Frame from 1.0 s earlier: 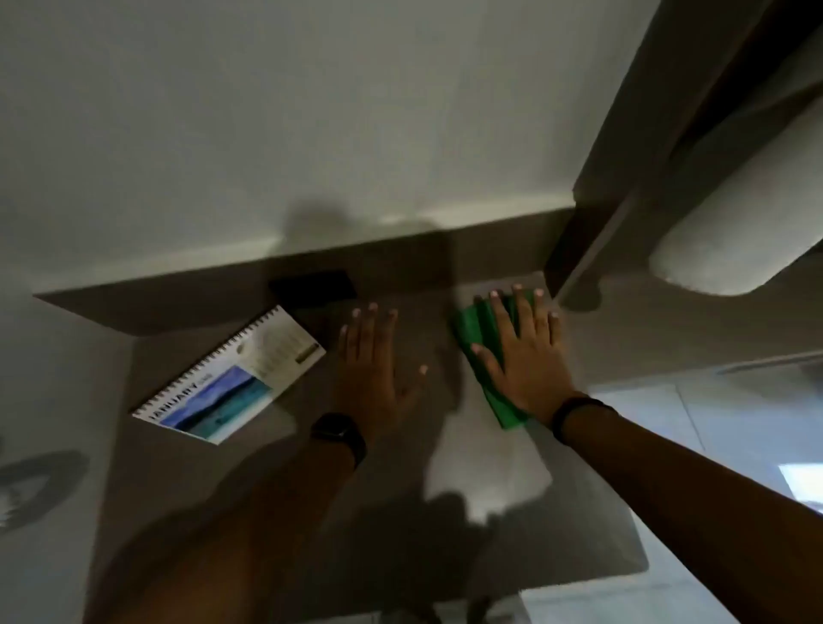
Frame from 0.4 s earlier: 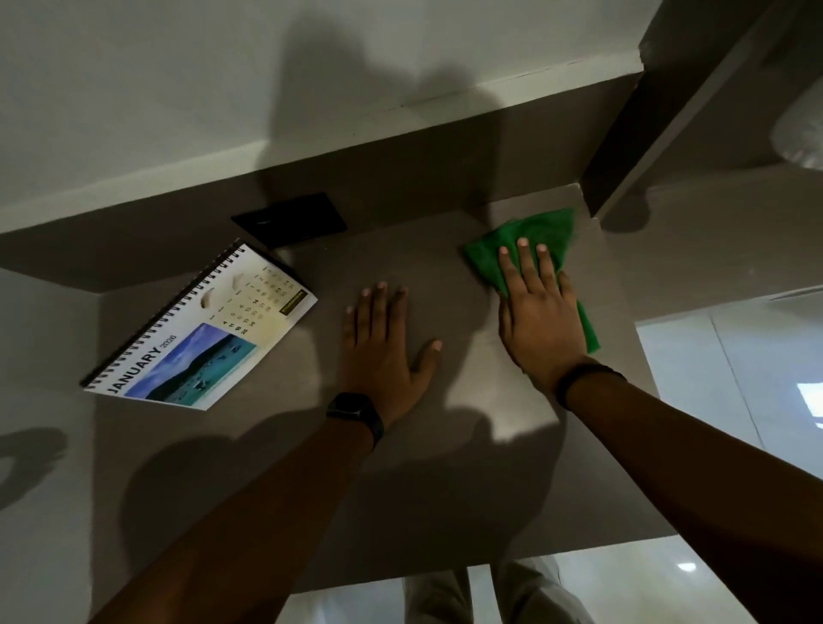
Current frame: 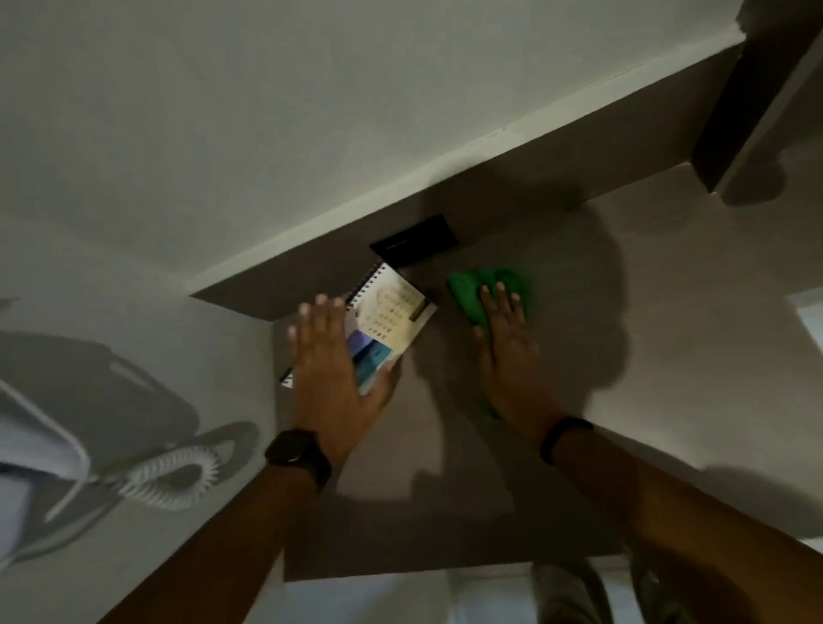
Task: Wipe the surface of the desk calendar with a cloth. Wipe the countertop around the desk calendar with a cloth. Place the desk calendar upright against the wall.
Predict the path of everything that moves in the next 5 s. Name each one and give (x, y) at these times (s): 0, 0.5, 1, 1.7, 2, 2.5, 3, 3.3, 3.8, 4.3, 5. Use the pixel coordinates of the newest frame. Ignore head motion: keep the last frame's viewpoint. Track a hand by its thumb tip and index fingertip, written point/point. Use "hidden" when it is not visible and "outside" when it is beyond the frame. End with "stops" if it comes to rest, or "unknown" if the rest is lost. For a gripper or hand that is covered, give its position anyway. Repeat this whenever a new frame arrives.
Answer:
green cloth: (489, 306) (394, 313) (388, 319) (393, 313) (395, 305) (404, 306) (415, 289) (389, 321) (635, 228) (655, 245) (639, 272)
spiral-bound desk calendar: (368, 332) (368, 332) (368, 332) (368, 332) (368, 332) (368, 332) (368, 332) (368, 332) (368, 332) (368, 332) (330, 346)
left hand: (387, 362)/(334, 302) (344, 371)/(322, 308) (343, 370)/(322, 307) (344, 373)/(320, 307) (344, 376)/(322, 307) (346, 375)/(322, 306) (345, 373)/(320, 305) (346, 378)/(319, 303) (510, 321)/(469, 264) (557, 314)/(524, 270) (326, 407)/(313, 394)
right hand: (479, 328)/(485, 288) (350, 326)/(385, 292) (344, 345)/(378, 310) (343, 331)/(382, 300) (342, 323)/(384, 291) (360, 320)/(397, 291) (376, 295)/(410, 269) (367, 346)/(384, 312) (628, 280)/(625, 219) (602, 278)/(611, 239) (428, 321)/(405, 285)

